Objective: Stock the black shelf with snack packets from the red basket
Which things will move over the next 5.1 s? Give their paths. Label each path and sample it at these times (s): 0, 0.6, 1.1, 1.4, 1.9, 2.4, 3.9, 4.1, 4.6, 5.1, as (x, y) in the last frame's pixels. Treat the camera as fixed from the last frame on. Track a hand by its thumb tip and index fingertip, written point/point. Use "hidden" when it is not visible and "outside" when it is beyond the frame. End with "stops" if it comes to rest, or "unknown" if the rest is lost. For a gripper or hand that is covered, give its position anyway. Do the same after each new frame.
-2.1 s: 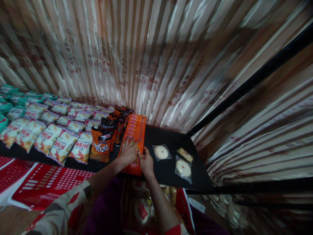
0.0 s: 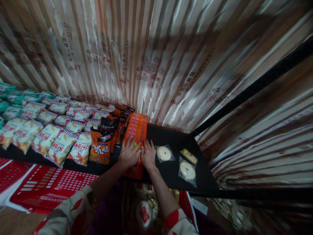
right hand: (144, 147)/(144, 141) (144, 147)/(144, 140) (143, 148)/(143, 141) (144, 148)/(144, 141) (144, 148)/(143, 141) (145, 147)/(145, 141) (148, 139)/(144, 138) (146, 141)/(144, 137) (146, 146)/(145, 140) (146, 146)/(144, 141)

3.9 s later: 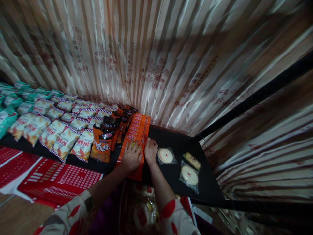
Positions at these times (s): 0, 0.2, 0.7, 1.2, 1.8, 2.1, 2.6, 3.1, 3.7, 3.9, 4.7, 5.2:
left hand: (141, 154)/(141, 146) (142, 154)/(141, 146) (142, 154)/(142, 146) (141, 154)/(141, 146) (141, 154)/(142, 147) (141, 155)/(142, 147) (141, 154)/(142, 146) (141, 154)/(142, 146) (141, 154)/(142, 146) (141, 154)/(142, 146) (142, 156)/(145, 147) (145, 162)/(146, 152)
right hand: (149, 140)/(146, 138) (148, 142)/(146, 138) (147, 147)/(147, 141) (147, 147)/(146, 141) (147, 147)/(146, 141) (147, 147)/(146, 142) (147, 148)/(146, 141) (147, 148)/(146, 141) (147, 147)/(147, 141) (149, 148)/(149, 142) (158, 166)/(156, 157) (160, 175)/(157, 166)

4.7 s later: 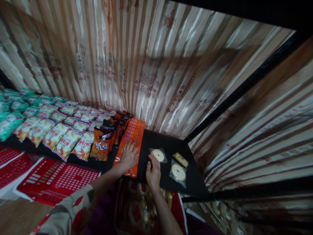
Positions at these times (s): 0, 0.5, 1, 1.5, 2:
right hand: (150, 163)/(148, 156) (152, 171)/(149, 164) stops

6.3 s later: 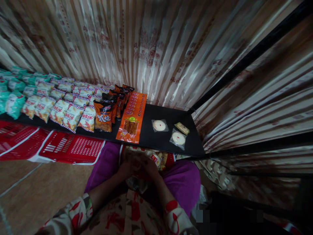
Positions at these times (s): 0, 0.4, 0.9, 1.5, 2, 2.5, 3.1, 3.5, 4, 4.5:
round white pastry in clear wrapper with red label: (137, 163) (141, 161) (144, 165) (150, 158) (154, 141) (158, 126) (160, 115) (158, 108) (155, 103) (152, 102)
left hand: (132, 167)/(133, 158) (137, 169)/(137, 159) (138, 168)/(137, 157) (144, 159)/(142, 148) (149, 142)/(148, 132) (151, 127)/(153, 120) (154, 119)/(155, 113) (156, 116)/(156, 109) (155, 115)/(155, 108) (155, 114)/(153, 106)
right hand: (141, 161)/(141, 158) (143, 164)/(144, 166) (148, 168)/(147, 160) (154, 162)/(151, 157) (159, 144)/(156, 142) (161, 129)/(160, 131) (163, 118)/(162, 119) (161, 112)/(160, 113) unknown

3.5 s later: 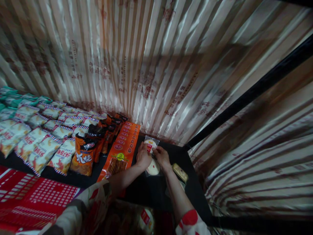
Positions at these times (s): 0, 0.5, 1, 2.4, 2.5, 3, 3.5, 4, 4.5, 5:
round white pastry in clear wrapper with red label: (150, 146) (147, 139) (144, 136) stops
round white pastry in clear wrapper with red label: (153, 167) (153, 167) (153, 167) (155, 169) (153, 172) (150, 192) (147, 203) (148, 194) (141, 181) (137, 176)
left hand: (147, 153)/(148, 144) (146, 152)/(147, 142) (146, 150)/(145, 140) (152, 163)/(154, 158) (155, 173)/(156, 162) (157, 199)/(153, 176) (145, 203)/(150, 191) (145, 204)/(147, 190) (139, 185)/(139, 178) (140, 175)/(140, 173)

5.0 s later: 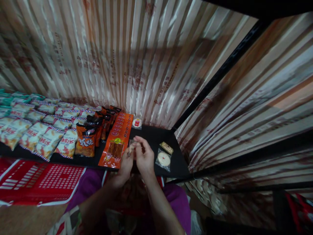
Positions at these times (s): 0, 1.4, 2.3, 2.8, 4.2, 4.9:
round white pastry in clear wrapper with red label: (132, 148) (140, 139) (139, 131) (138, 127) (137, 125) (138, 125)
left hand: (134, 149)/(134, 149) (137, 143)/(134, 136) (139, 138)/(139, 131) (139, 134)/(138, 129) stops
right hand: (137, 146)/(135, 139) (143, 140)/(143, 140) (142, 132)/(142, 132) (141, 129)/(141, 128) (141, 127)/(140, 127) (141, 127)/(142, 126)

